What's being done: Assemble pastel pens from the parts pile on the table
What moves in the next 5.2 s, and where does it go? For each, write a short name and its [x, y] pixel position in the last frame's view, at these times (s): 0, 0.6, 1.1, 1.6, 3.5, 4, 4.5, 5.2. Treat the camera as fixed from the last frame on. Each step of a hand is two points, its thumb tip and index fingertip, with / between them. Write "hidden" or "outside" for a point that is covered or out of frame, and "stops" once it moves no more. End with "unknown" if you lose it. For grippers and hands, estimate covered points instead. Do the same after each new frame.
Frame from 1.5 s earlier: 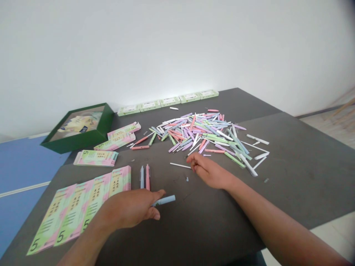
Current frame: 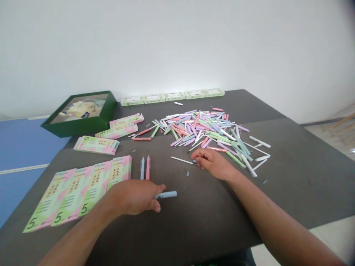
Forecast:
light blue pen barrel with clip: [166, 194] [167, 196] [168, 196] [170, 197] [171, 198] [171, 200] stops
right hand: [197, 161]/[193, 160] [197, 170]/[191, 170] [194, 171]/[189, 171] [194, 172]/[188, 173] [194, 172]/[188, 173] [193, 171]/[187, 172] [193, 172]/[188, 173] [194, 174]/[188, 174]

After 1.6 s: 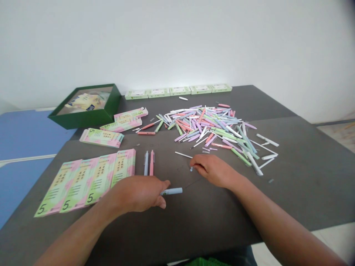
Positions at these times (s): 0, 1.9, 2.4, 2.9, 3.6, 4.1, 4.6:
light blue pen barrel with clip: [172, 191] [173, 193] [174, 194] [174, 195] [175, 196] [175, 198] [171, 190]
small light blue pen clicker piece: [191, 169] [191, 169] [191, 169] [191, 169] [191, 169] [190, 166] [190, 162]

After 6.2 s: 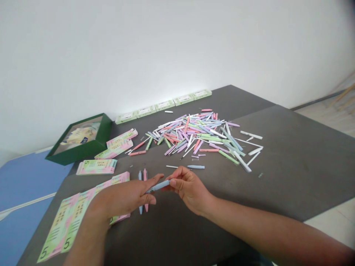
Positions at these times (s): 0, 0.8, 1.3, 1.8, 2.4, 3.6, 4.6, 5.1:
light blue pen barrel with clip: [160, 185] [159, 189] [160, 190] [167, 178] [190, 150] [202, 146] [212, 137] [218, 133]
left hand: [157, 198]/[163, 176] [154, 203]/[163, 181] [154, 205]/[163, 187] [160, 199]/[165, 176] [156, 207]/[164, 184] [158, 219]/[168, 198] [158, 223]/[168, 205] unknown
right hand: [172, 181]/[177, 179] [171, 185]/[171, 183] [169, 196]/[166, 185] [175, 174]/[173, 174] [194, 147]/[194, 146] [204, 138]/[206, 135] [215, 134]/[219, 126] [220, 127]/[220, 128]

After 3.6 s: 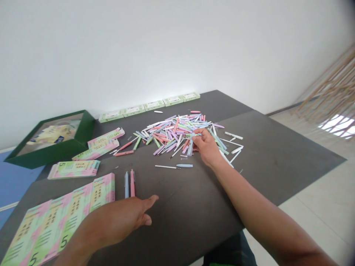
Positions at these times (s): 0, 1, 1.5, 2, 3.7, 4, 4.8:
light blue pen barrel with clip: [191, 146] [200, 137] [205, 133] [197, 137] [162, 163] [164, 163] [170, 163]
left hand: [146, 220]/[157, 199] [145, 224]/[156, 206] unknown
right hand: [192, 138]/[194, 135] [203, 133]/[206, 127] [207, 128]/[207, 129] [199, 134]/[198, 132] [163, 165]/[163, 167] [161, 168]/[163, 168] [170, 166]/[164, 164]

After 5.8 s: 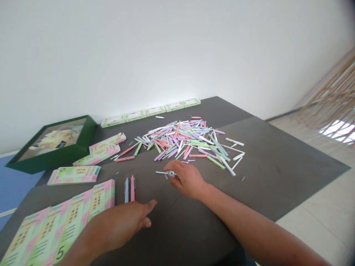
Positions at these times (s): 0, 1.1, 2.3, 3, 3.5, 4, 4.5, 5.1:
light blue pen barrel with clip: [171, 174] [152, 194] [148, 202] [144, 203] [146, 202] [144, 205] stops
small light blue pen clicker piece: [166, 177] hidden hidden hidden [154, 197] hidden hidden hidden
left hand: [145, 222]/[155, 205] [151, 206]/[158, 190] [146, 216]/[157, 187] [144, 217]/[156, 192] [144, 217]/[156, 197] [143, 220]/[153, 202] [143, 219]/[156, 198] [142, 220]/[156, 199]
right hand: [172, 177]/[165, 173] [161, 194]/[158, 181] [164, 178]/[163, 173] [166, 189]/[157, 185] [161, 195]/[157, 196] [155, 206]/[152, 199] [167, 200]/[155, 202] [161, 197]/[154, 202]

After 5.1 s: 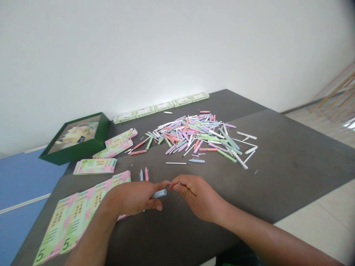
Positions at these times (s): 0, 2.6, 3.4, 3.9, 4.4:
light blue pen barrel with clip: [159, 194] [160, 166] [175, 152] [185, 148] [194, 142]
left hand: [158, 206]/[169, 188] [162, 186]/[161, 179] [163, 195]/[171, 178] [163, 199]/[171, 183] [163, 202]/[171, 187]
right hand: [175, 186]/[169, 190] [160, 162]/[159, 161] [177, 143]/[175, 136] [191, 134]/[194, 129] [200, 132]/[203, 131]

